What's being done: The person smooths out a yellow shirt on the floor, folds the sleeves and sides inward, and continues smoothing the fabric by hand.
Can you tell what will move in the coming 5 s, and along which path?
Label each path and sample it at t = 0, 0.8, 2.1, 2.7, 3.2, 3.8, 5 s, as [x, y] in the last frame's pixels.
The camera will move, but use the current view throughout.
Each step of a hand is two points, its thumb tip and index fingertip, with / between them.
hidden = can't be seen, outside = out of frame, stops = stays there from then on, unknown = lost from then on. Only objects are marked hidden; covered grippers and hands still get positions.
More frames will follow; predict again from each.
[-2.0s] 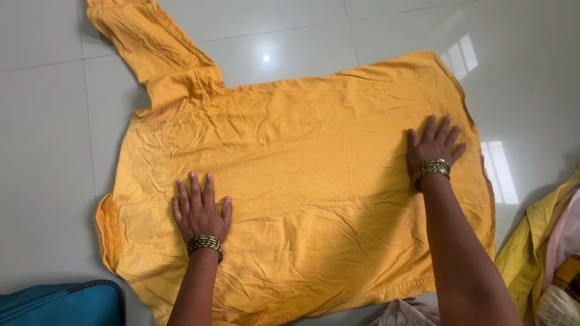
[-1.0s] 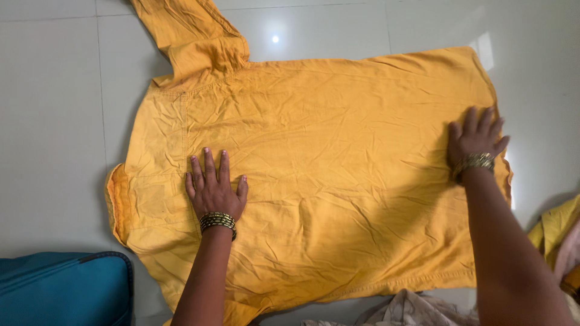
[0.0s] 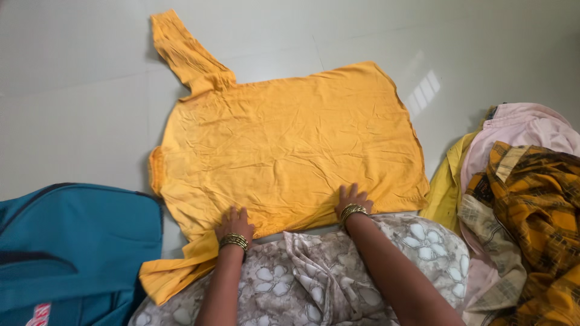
yellow long-sleeved shirt: [285, 148] [283, 163] [283, 140] [287, 143] [282, 147] stops
left hand: [254, 226]/[243, 206] [280, 243]/[271, 237] [281, 211]/[254, 183] [273, 220]/[245, 193] [273, 220]/[244, 194] [275, 220]/[246, 193] [228, 198]/[198, 194]
right hand: [334, 205]/[344, 182] [328, 229]/[315, 213] [391, 176]/[399, 165] [418, 186]/[429, 189] [415, 178]/[422, 172] [434, 170]/[435, 163] [331, 231]/[338, 181]

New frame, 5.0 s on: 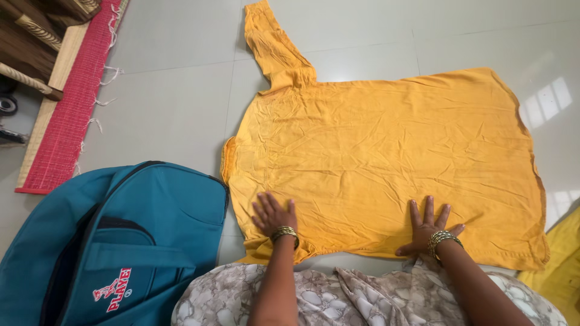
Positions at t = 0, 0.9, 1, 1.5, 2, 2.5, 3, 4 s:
left hand: [292, 200]/[266, 191] [288, 181]/[269, 166] [275, 179]/[256, 165] [272, 162]/[257, 148] [254, 169]/[234, 157] [327, 204]/[309, 185] [323, 207]/[303, 191] [321, 206]/[309, 188]
right hand: [396, 255]/[412, 202] [392, 254]/[405, 199] [392, 254]/[403, 199] [389, 253]/[400, 198] [390, 250]/[400, 195] [370, 220]/[387, 188] [393, 203]/[410, 188] [376, 174]/[386, 156]

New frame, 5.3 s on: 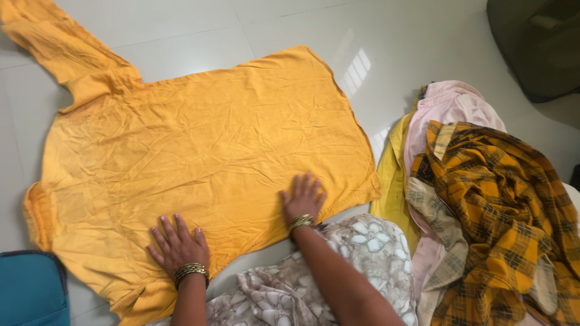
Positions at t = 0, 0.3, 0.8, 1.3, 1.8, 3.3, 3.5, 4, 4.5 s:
yellow long-sleeved shirt: [207, 163] [207, 163] [207, 163] [237, 176] [237, 186] [215, 167] [215, 164] [222, 167] [217, 164]
left hand: [198, 230]/[175, 214] [190, 232]/[158, 224] [143, 269]/[95, 275] [180, 314]/[124, 294] [139, 307]/[126, 291] [42, 248]/[28, 232] [61, 240]/[52, 222] [100, 301]/[79, 298] outside
right hand: [283, 190]/[299, 173] [330, 175]/[354, 173] [336, 185]/[361, 179] [362, 184]/[378, 182] [373, 204]/[383, 203] [363, 151]/[362, 151] [361, 150]/[360, 149] [361, 151]/[361, 151] [363, 144]/[362, 142]

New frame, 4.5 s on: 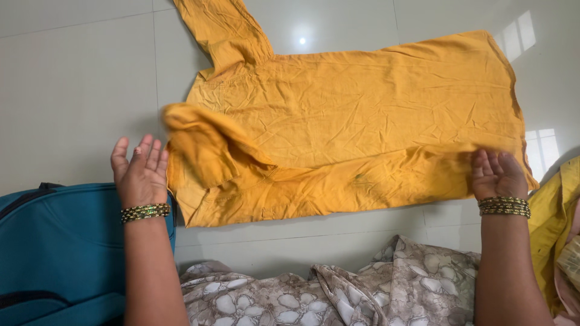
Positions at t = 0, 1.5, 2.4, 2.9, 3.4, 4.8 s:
yellow long-sleeved shirt: [337, 134] [342, 146] [340, 138] [365, 140] stops
left hand: [138, 147]/[125, 138] [207, 199]/[195, 196] [300, 179]/[297, 178] [299, 191]/[279, 171] [286, 192]/[265, 173] [286, 192]/[265, 173]
right hand: [503, 154]/[502, 152] [508, 196]/[533, 198] [344, 187]/[342, 178] [386, 171]/[401, 152] [416, 181]/[431, 168] [476, 148]/[501, 139]

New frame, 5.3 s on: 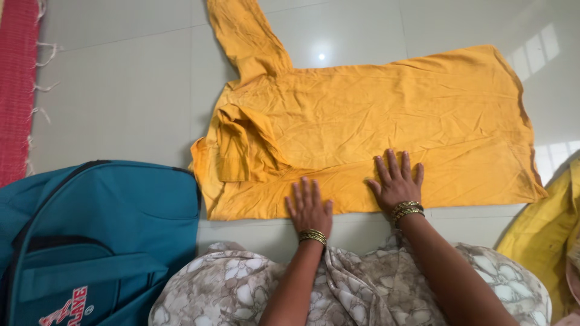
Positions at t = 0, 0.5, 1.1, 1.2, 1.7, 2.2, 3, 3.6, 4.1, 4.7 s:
left hand: [330, 199]/[312, 179] [232, 197]/[208, 205] [313, 195]/[290, 180] [292, 195]/[269, 184] [235, 201]/[207, 210] [281, 196]/[254, 189] [321, 196]/[309, 172] [294, 188]/[272, 173] [329, 188]/[320, 164] [329, 189]/[319, 165]
right hand: [368, 179]/[378, 154] [368, 185]/[376, 159] [368, 186]/[376, 161] [368, 186]/[376, 160] [367, 187]/[375, 162] [367, 187]/[375, 162] [331, 205]/[332, 183] [415, 181]/[438, 168] [336, 196]/[337, 174] [445, 163]/[473, 157]

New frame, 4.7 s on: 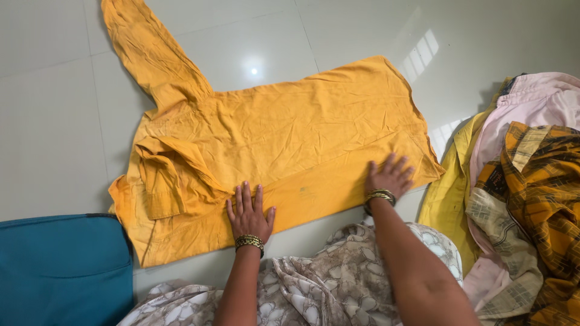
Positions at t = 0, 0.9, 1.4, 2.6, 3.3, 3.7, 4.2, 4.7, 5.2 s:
yellow long-sleeved shirt: [276, 152] [276, 152] [276, 152] [276, 152] [276, 152] [258, 145] stops
left hand: [273, 207]/[259, 185] [230, 197]/[212, 179] [238, 187]/[224, 173] [227, 132]/[225, 128] [159, 144]/[149, 127] [139, 142]/[121, 136] [186, 150]/[174, 155] [243, 147]/[235, 130] [237, 134]/[226, 115]
right hand: [372, 161]/[393, 152] [347, 149]/[360, 132] [345, 151]/[355, 133] [276, 138]/[274, 120] [275, 138]/[274, 119] [275, 139]/[273, 120] [275, 139]/[273, 120] [274, 139]/[273, 121] [271, 138]/[268, 119]

